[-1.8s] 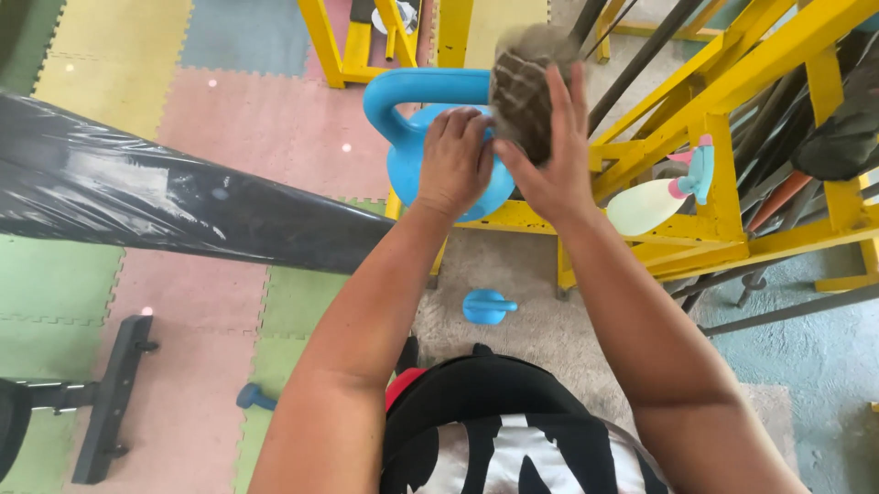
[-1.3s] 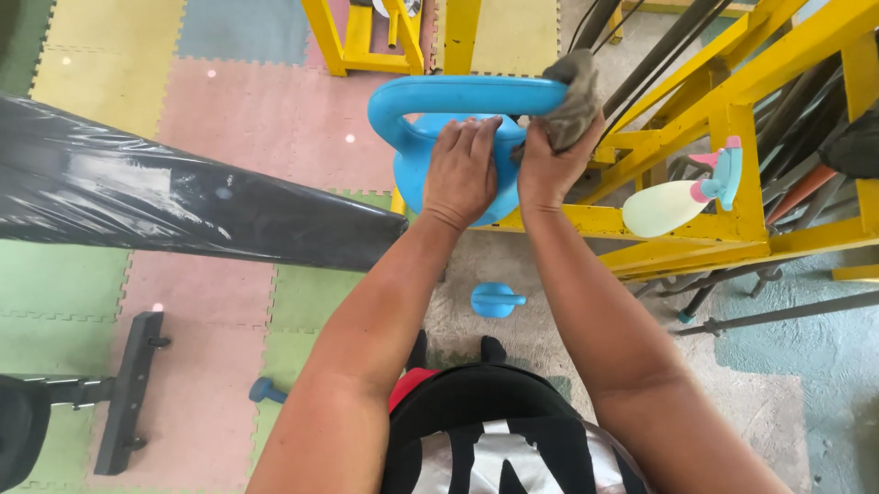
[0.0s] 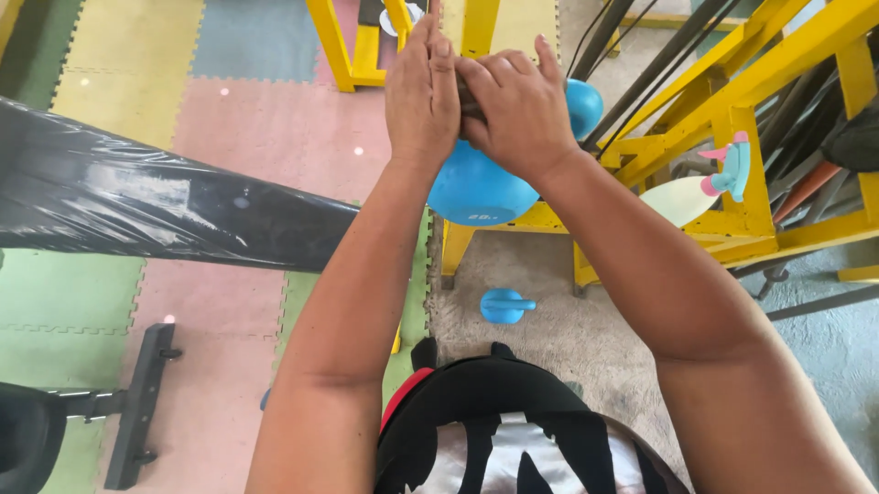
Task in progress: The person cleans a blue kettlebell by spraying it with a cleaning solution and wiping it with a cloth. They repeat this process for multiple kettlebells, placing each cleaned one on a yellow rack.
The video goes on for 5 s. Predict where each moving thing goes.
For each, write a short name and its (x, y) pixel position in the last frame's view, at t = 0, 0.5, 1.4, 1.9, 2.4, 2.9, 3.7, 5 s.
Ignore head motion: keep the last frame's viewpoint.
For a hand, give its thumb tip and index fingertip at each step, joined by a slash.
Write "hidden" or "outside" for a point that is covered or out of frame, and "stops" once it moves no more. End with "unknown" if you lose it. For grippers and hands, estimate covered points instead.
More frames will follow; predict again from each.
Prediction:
gray-brown cloth: (471, 99) (506, 97) (513, 93) (554, 84) (558, 83) (578, 85) (519, 95) (619, 103)
left hand: (441, 44)/(432, 7) (461, 51)/(411, 8) (479, 69)/(408, 5) (484, 117)/(425, 7) (483, 117)/(417, 10) (496, 114)/(423, 13) (495, 116)/(428, 15) (497, 116)/(421, 16)
right hand: (463, 112)/(460, 61) (512, 133)/(523, 78) (502, 82)/(525, 70) (529, 84)/(532, 67) (545, 84)/(551, 73) (559, 78)/(551, 48) (495, 82)/(489, 66) (645, 86)/(628, 74)

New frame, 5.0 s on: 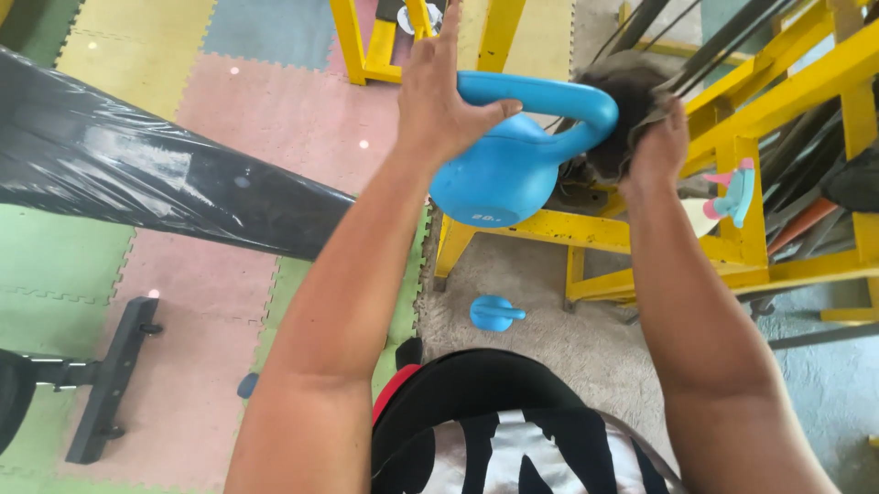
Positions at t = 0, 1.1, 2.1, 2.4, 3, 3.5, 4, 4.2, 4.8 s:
large blue kettlebell: (500, 148) (493, 144) (489, 141) (496, 130) (503, 136) (501, 142) (501, 140) (493, 133) (492, 137)
gray-brown cloth: (629, 110) (525, 192) (505, 132) (545, 122) (487, 143) (531, 131) (543, 196) (566, 191) (535, 209)
left hand: (512, 108)/(449, 0) (562, 86)/(522, 87) (492, 127)/(511, 93) (545, 100)/(507, 61) (546, 93)/(516, 65) (534, 105)/(512, 62) (533, 102)/(511, 51) (529, 162)/(529, 150) (530, 144)/(528, 123)
right hand: (656, 96)/(641, 82) (544, 186)/(528, 173) (482, 165)/(473, 132) (472, 120)/(488, 97) (482, 169)/(477, 136) (470, 131)/(474, 109) (542, 218)/(548, 195) (586, 187)/(585, 172) (542, 197)/(539, 184)

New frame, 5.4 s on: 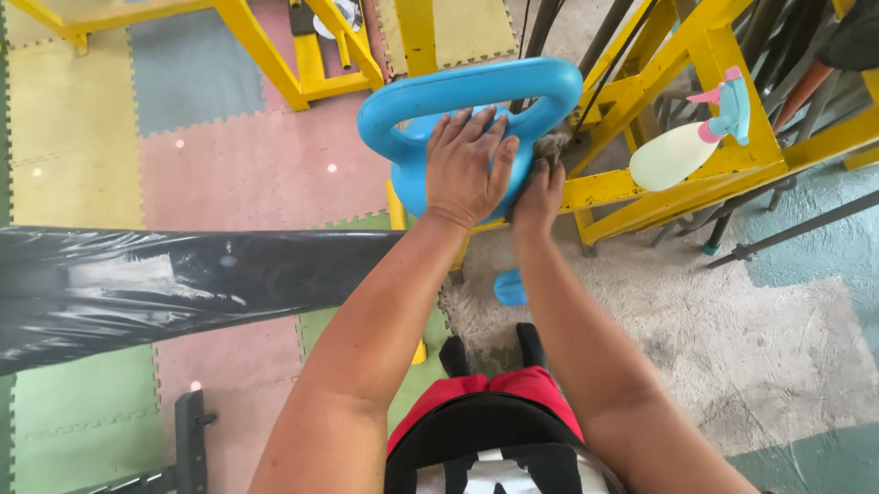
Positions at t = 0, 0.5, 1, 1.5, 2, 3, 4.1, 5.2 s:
large blue kettlebell: (461, 144) (459, 144) (460, 166) (451, 170) (464, 157) (477, 156) (477, 165) (472, 176)
gray-brown cloth: (547, 151) (534, 163) (434, 192) (431, 185) (440, 226) (433, 154) (568, 53) (528, 60)
left hand: (514, 141)/(503, 116) (511, 154)/(506, 113) (413, 229)/(407, 207) (402, 241)/(399, 222) (425, 258)/(417, 251) (398, 160)/(382, 146) (533, 44)/(484, 58) (437, 6)/outside
right hand: (543, 161)/(540, 147) (479, 192)/(498, 164) (419, 258)/(402, 227) (435, 260)/(407, 244) (459, 264)/(434, 251) (446, 132)/(428, 131) (593, 67)/(578, 49) (463, 130)/(441, 109)

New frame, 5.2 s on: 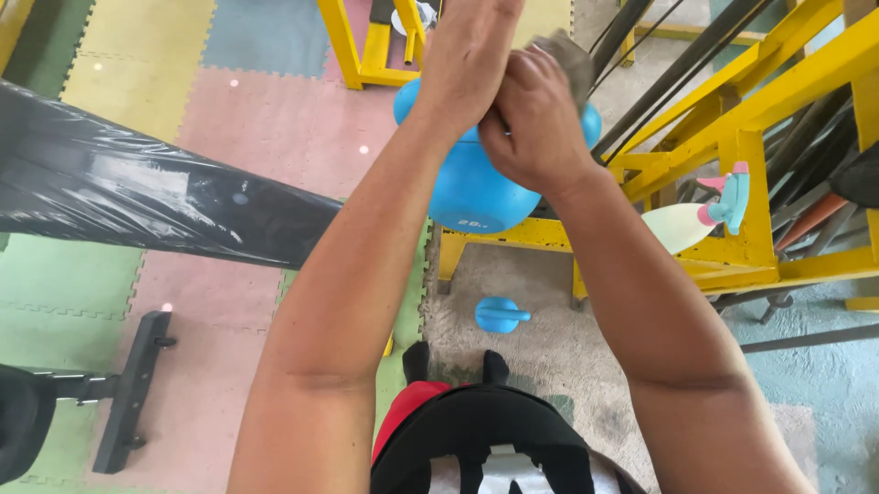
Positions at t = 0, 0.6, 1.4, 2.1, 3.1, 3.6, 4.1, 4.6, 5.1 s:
large blue kettlebell: (485, 158) (480, 153) (481, 130) (486, 141) (480, 145) (476, 146) (484, 151) (487, 161) (492, 143)
gray-brown cloth: (563, 66) (540, 89) (389, 86) (427, 149) (526, 135) (458, 181) (464, 210) (442, 114) (502, 75)
left hand: outside (527, 118)/(520, 62) (395, 115)/(404, 102) (471, 191)/(460, 152) (534, 126)/(537, 116) (462, 230)/(486, 211) (476, 170)/(472, 141) (386, 40)/(415, 23) (440, 48)/(444, 45)
right hand: (489, 110)/(476, 84) (605, 59)/(612, 20) (561, 55)/(552, 63) (567, 64)/(557, 70) (566, 70)/(555, 79) (561, 75)/(552, 83) (488, 185)/(506, 119) (438, 102)/(467, 83) (508, 110)/(526, 40)

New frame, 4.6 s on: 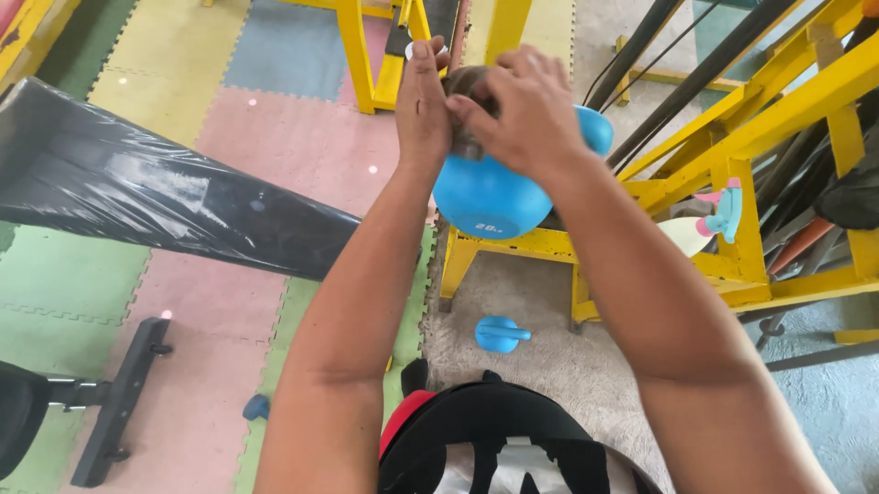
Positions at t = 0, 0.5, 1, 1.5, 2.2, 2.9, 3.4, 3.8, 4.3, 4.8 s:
large blue kettlebell: (497, 167) (502, 153) (506, 150) (504, 152) (498, 163) (513, 164) (517, 168) (511, 182) (496, 212) (503, 242)
gray-brown cloth: (470, 107) (514, 95) (606, 116) (510, 199) (531, 183) (558, 222) (587, 276) stops
left hand: (413, 52)/(437, 41) (459, 64)/(461, 64) (566, 101)/(502, 104) (532, 77)/(505, 94) (536, 133)/(523, 86) (520, 130)/(534, 69) (536, 131)/(540, 81) (524, 142)/(533, 103) (483, 199)/(473, 169) (489, 254)/(465, 261)
right hand: (457, 109)/(484, 93) (520, 121)/(539, 58) (633, 122)/(612, 120) (511, 210)/(516, 187) (494, 195)/(508, 157) (558, 233)/(570, 211) (575, 183)/(591, 168) (558, 123)/(574, 83) (591, 136)/(559, 124) (594, 118)/(568, 160)

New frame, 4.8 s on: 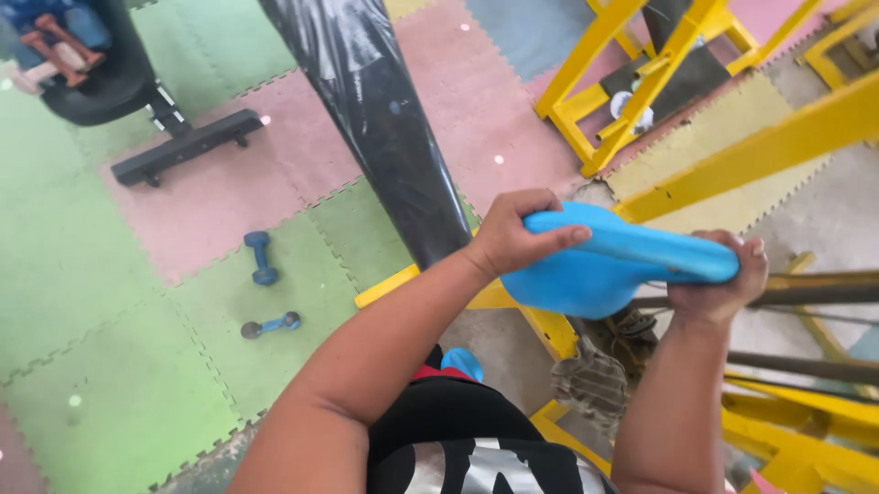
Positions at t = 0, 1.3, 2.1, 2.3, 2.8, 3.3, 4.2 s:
large blue kettlebell: (588, 258) outside outside outside outside outside outside
left hand: (582, 238)/(555, 230) outside outside outside outside outside outside
right hand: (761, 251)/(699, 262) (14, 417)/(43, 443) outside outside outside outside outside

